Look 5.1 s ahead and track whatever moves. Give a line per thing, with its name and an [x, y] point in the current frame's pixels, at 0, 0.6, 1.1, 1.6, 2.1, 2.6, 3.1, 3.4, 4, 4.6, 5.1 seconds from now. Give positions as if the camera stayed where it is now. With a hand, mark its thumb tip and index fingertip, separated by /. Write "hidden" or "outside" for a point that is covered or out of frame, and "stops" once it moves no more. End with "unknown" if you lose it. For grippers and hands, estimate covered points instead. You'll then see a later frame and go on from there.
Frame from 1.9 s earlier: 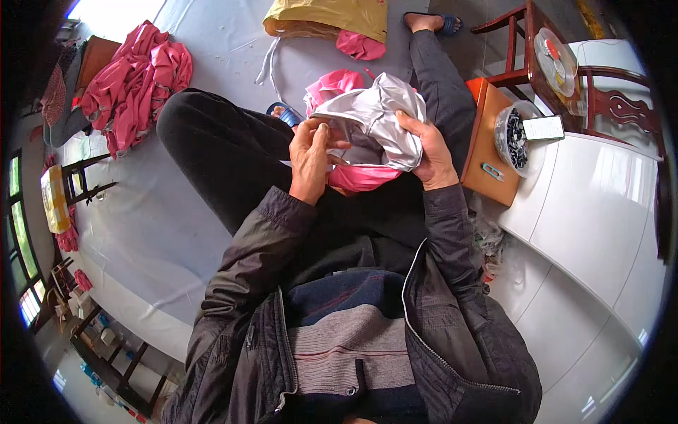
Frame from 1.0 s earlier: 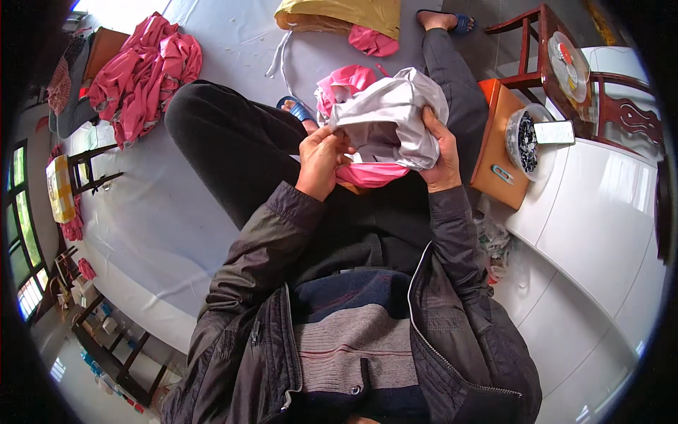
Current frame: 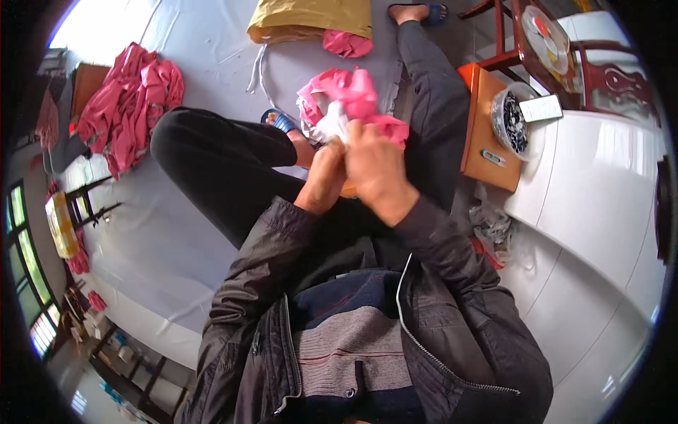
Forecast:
pink folding umbrella with silver lining: [347, 119] [344, 124] [336, 129] [340, 136] [349, 132] [339, 134] stops
left hand: [348, 140]/[363, 143] [311, 124]/[328, 119] [318, 124]/[332, 115] [307, 116]/[318, 111] [350, 155]/[339, 124] [321, 126]/[328, 118] [347, 144]/[339, 117] [342, 140]/[331, 118] [352, 145]/[344, 123] [341, 135]/[346, 127] [341, 137]/[344, 129]
right hand: [352, 147]/[355, 136] [328, 191]/[324, 162] [378, 133]/[373, 107] [385, 128]/[385, 127] [401, 117]/[399, 122] [379, 128]/[381, 132] [358, 136]/[359, 142] [358, 132]/[365, 144] [359, 116]/[366, 125] [366, 112]/[368, 127] [367, 109]/[373, 123]

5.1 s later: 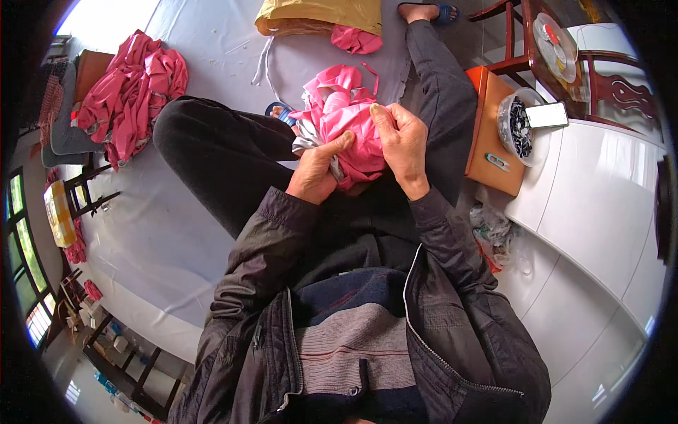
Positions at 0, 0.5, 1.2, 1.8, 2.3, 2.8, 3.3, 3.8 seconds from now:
pink folding umbrella with silver lining: [341, 127] [341, 126] [357, 133] [357, 131] [352, 128] [345, 125] stops
left hand: [346, 134]/[350, 126] [346, 135]/[354, 126] [334, 137]/[340, 129] [333, 139]/[340, 131] [336, 136]/[340, 128] [334, 133]/[340, 127] [342, 135]/[347, 129] [342, 137]/[349, 133]
right hand: [374, 107]/[379, 121] [362, 108]/[370, 125] [520, 115]/[521, 111] [509, 126]/[510, 121] [524, 128]/[524, 127] [377, 146]/[384, 143] [367, 149]/[379, 145] [365, 150]/[377, 148]

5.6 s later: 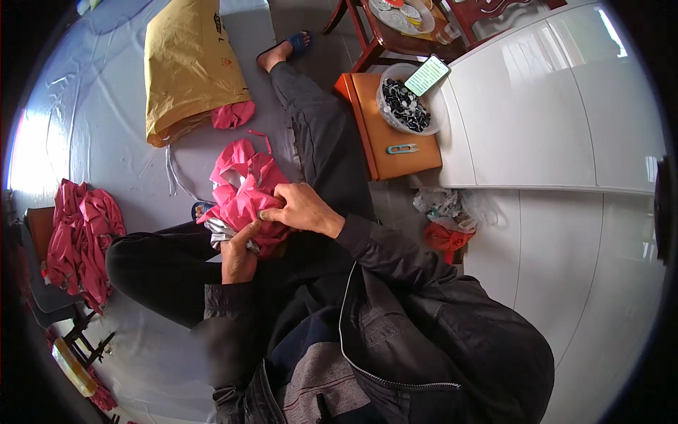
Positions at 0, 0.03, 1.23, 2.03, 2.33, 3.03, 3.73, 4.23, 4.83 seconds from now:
left hand: [254, 221]/[247, 203] [255, 222]/[247, 204] [259, 224]/[250, 208] [261, 218]/[249, 201] [263, 219]/[251, 202] [258, 220]/[246, 202] [265, 223]/[254, 202] [267, 224]/[256, 202] [255, 202]/[243, 177]
right hand: [262, 215]/[278, 201] [262, 216]/[280, 203] [258, 223]/[267, 218] [262, 211]/[278, 204] [259, 216]/[276, 213] [257, 204]/[272, 199] [258, 206]/[266, 194] [259, 201]/[273, 196] [291, 175]/[299, 172]

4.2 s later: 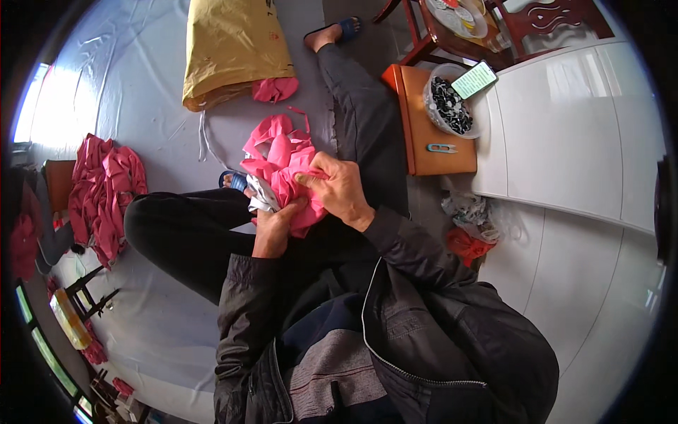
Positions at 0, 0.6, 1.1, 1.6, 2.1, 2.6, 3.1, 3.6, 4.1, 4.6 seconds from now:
pink folding umbrella with silver lining: [284, 175] [287, 172] [288, 169] [286, 179] [284, 188] [281, 192] [287, 186] [296, 178] [295, 171] [297, 168]
left hand: [301, 201]/[292, 178] [293, 177]/[284, 150] [321, 212]/[321, 200] [295, 214]/[301, 196] [299, 214]/[285, 203] [300, 221]/[284, 209] [305, 217]/[291, 206] [292, 210]/[290, 195] [291, 215]/[297, 198] [293, 217]/[294, 197]
right hand: [298, 176]/[313, 173] [335, 155]/[343, 153] [282, 193]/[277, 188] [302, 205]/[299, 205] [295, 221]/[301, 213] [300, 210]/[298, 204] [305, 206]/[300, 202] [305, 202]/[303, 197] [377, 111]/[374, 112] [474, 19]/[471, 20]

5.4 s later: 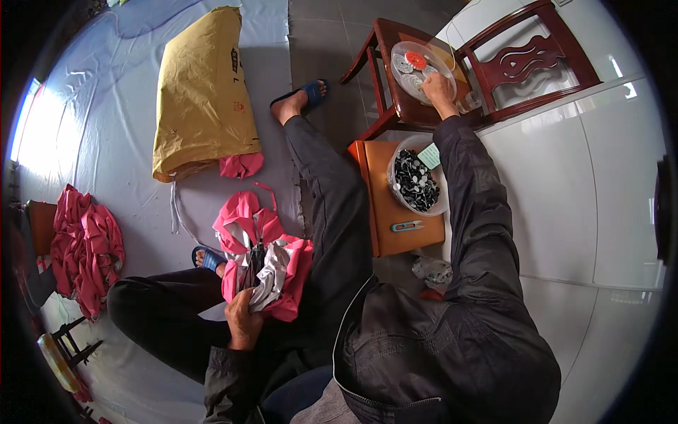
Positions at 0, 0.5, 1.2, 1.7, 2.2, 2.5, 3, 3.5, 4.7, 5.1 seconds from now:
right hand: [425, 79]/[428, 80] [430, 77]/[430, 77] [476, 93]/[477, 86] [470, 105]/[466, 106] [462, 103]/[457, 93] [433, 114]/[425, 103] [432, 116]/[425, 104] [429, 121]/[422, 108] [422, 85]/[428, 84] [423, 85]/[430, 85]

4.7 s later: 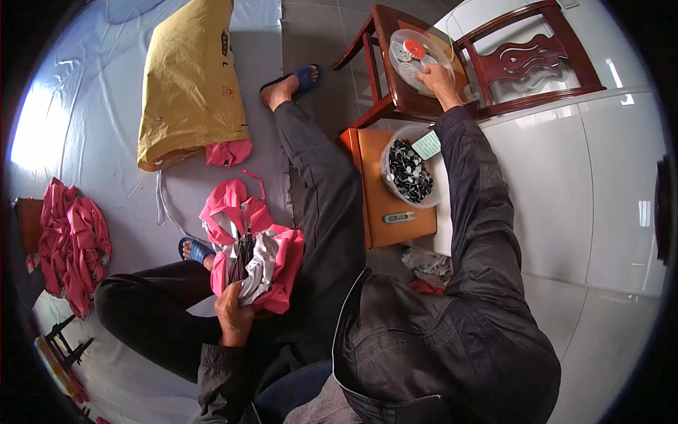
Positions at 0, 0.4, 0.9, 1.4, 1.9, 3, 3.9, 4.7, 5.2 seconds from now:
pink folding umbrella with silver lining: [252, 248] [251, 248] [251, 248] [250, 249] [249, 251] [250, 249] [245, 261] [220, 294] [226, 292]
translucent white plastic disc: hidden hidden hidden hidden hidden [432, 69] [231, 264] [238, 286] [243, 291]
left hand: [244, 301]/[243, 284] [244, 301]/[243, 284] [251, 297]/[244, 284] [251, 297]/[245, 283] [253, 298]/[243, 283] [242, 298]/[241, 280] [247, 303]/[253, 286] [243, 308]/[232, 302] [249, 311]/[236, 305]
right hand: [416, 74]/[422, 73] [417, 73]/[424, 74] [425, 69]/[427, 68] [419, 68]/[420, 68] [418, 71]/[419, 75] [438, 62]/[438, 63] [230, 260]/[229, 256] [243, 280]/[239, 278] [248, 283]/[246, 281]

